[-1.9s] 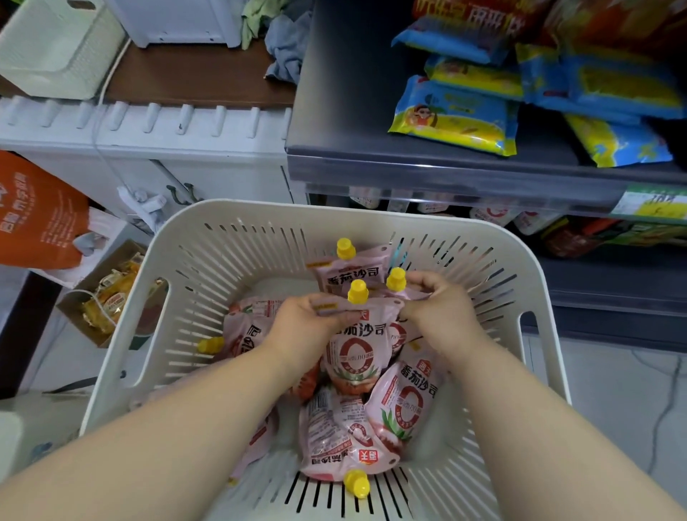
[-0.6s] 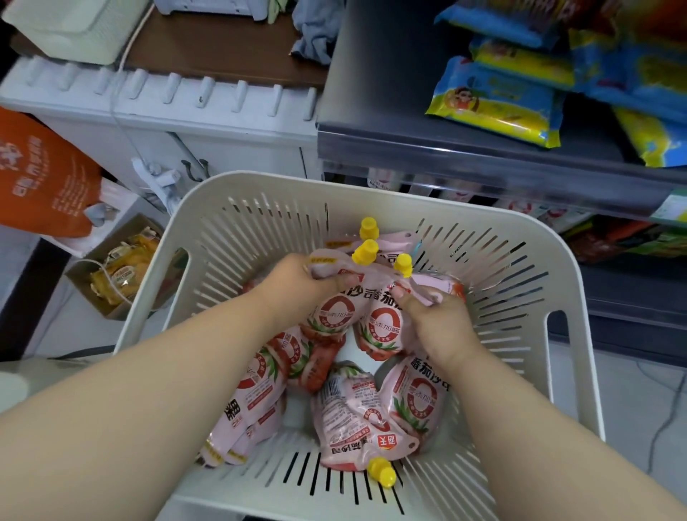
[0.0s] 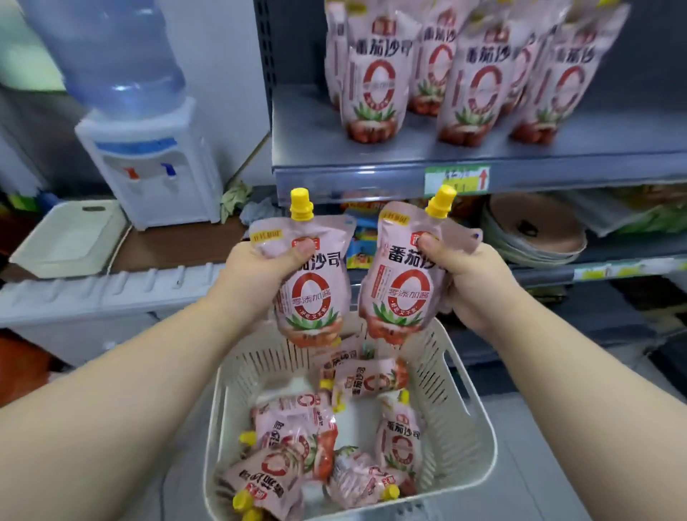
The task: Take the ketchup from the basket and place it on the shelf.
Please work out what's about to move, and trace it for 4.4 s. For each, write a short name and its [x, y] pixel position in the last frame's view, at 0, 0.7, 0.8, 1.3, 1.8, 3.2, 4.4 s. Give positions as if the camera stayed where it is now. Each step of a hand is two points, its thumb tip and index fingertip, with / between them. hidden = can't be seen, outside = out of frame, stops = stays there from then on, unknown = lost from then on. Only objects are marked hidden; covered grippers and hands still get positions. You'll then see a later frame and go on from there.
pink ketchup pouch with yellow cap: [309, 279] [459, 156] [507, 152] outside outside [653, 86] [625, 97]
pink ketchup pouch with yellow cap: [408, 274] outside outside outside outside outside [601, 29]
left hand: [313, 246]/[319, 250] [527, 40]/[543, 58] [614, 32]/[621, 55] outside outside outside outside
right hand: [420, 241]/[414, 238] outside outside outside outside outside [592, 52]/[585, 47]

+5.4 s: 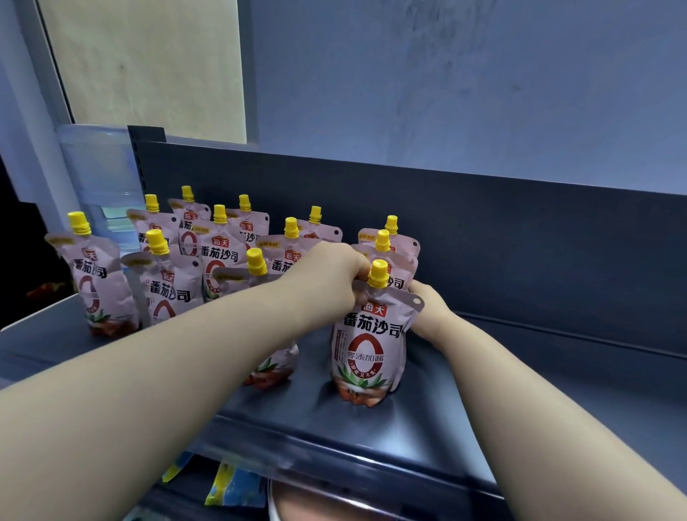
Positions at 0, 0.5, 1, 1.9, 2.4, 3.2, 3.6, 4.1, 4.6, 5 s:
pink ketchup pouch with yellow cap: [369, 342] [372, 342] [380, 325] [380, 325] [380, 325] hidden hidden hidden hidden hidden
pink ketchup pouch with yellow cap: [395, 275] [398, 270] [366, 267] [366, 267] [366, 267] hidden hidden hidden hidden hidden
left hand: [366, 290]/[371, 288] [375, 292]/[380, 249] [368, 376]/[381, 327] outside outside outside outside outside outside outside
right hand: [383, 301]/[385, 300] [393, 310]/[404, 296] [428, 340]/[448, 316] outside outside outside outside outside outside outside

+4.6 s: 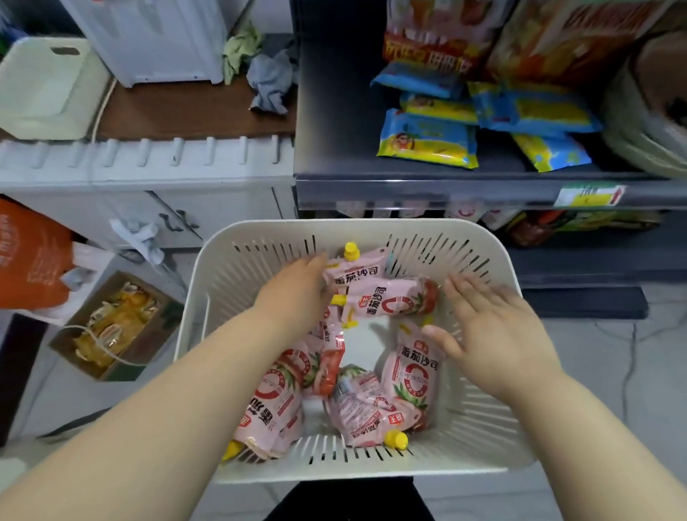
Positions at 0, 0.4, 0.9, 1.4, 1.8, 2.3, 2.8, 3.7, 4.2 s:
pink ketchup pouch with yellow cap: [355, 270] [364, 292] [303, 294] [319, 294] [343, 296] [338, 296] [338, 301] [339, 303] [329, 271]
pink ketchup pouch with yellow cap: [389, 298] [407, 284] [361, 318] [389, 289] [387, 290] [390, 290] [388, 290] [384, 290] [421, 258]
left hand: [335, 282]/[329, 246] [354, 276]/[352, 281] [293, 266]/[291, 282] [311, 261]/[309, 256] [349, 293]/[352, 277] [345, 273]/[348, 272] [339, 273]/[338, 268] [337, 274]/[330, 280] [326, 234]/[329, 242]
right hand: [424, 311]/[450, 299] [374, 312]/[378, 284] [362, 302]/[356, 306] [395, 273]/[398, 275] [379, 276]/[381, 271] [384, 273]/[387, 275] [378, 287]/[382, 281] [381, 274]/[378, 274] [419, 224]/[421, 232]

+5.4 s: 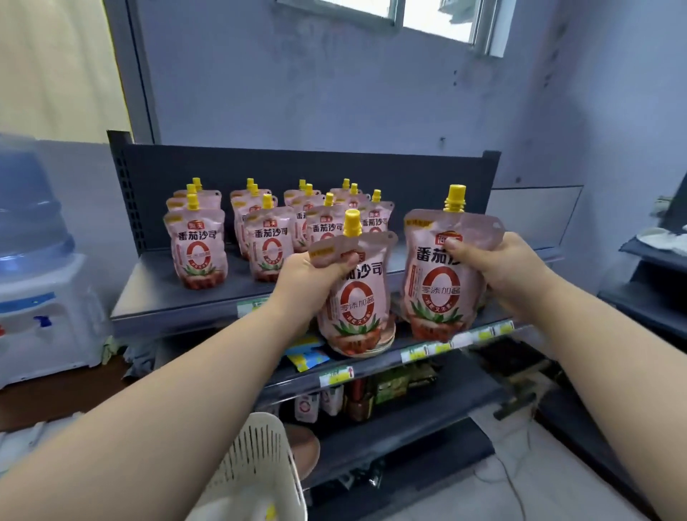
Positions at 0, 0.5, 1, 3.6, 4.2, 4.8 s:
pink ketchup pouch with yellow cap: [355, 293] [474, 295] [475, 256] [417, 206] [401, 221] [397, 218]
pink ketchup pouch with yellow cap: [444, 277] [581, 296] [531, 262] [382, 192] stops
left hand: [356, 259]/[360, 254] [477, 261]/[481, 262] [478, 229]/[478, 231] [423, 190]/[422, 192] [403, 204]/[395, 201] [404, 196]/[394, 170]
right hand: [444, 239]/[438, 242] [590, 259]/[586, 261] [534, 234]/[532, 237] [392, 204]/[396, 202] [412, 233]/[408, 224] [417, 232]/[409, 219]

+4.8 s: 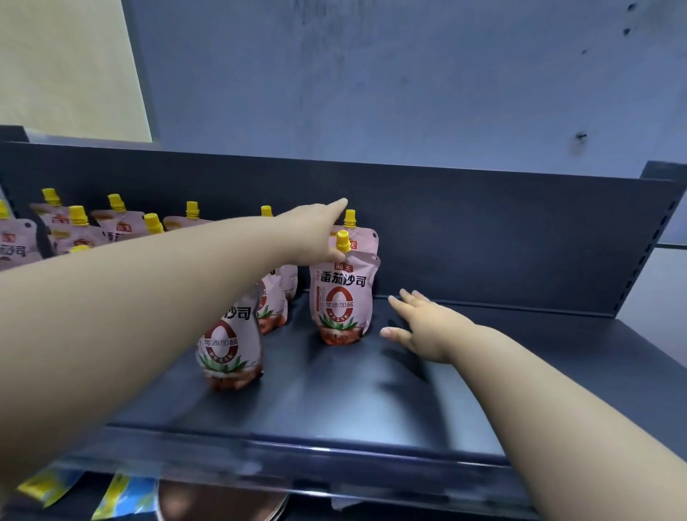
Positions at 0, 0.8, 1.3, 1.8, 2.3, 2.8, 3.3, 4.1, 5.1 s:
left hand: [346, 255]/[345, 196] [352, 416]/[339, 338] outside/[262, 443] outside outside outside outside outside unknown
right hand: [379, 329]/[389, 293] [355, 419]/[354, 350] outside/[272, 428] outside outside outside outside outside outside

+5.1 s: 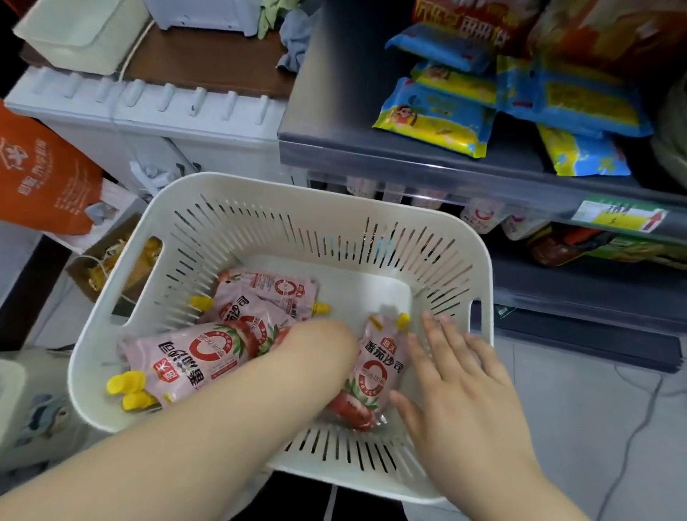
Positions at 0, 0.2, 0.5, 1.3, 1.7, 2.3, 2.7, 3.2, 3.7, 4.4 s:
pink ketchup pouch with yellow cap: [308, 351] [307, 340] [300, 340] [309, 279] [309, 288] [335, 270] [349, 278] [352, 280] [314, 300] [292, 326]
right hand: [397, 392]/[421, 356] [386, 384]/[411, 341] [306, 315]/[311, 300] [327, 261]/[331, 251] [322, 252]/[322, 244] [365, 244]/[363, 242] [389, 261]/[392, 251] [398, 267]/[402, 257] [347, 263]/[346, 254] [361, 325]/[393, 323]

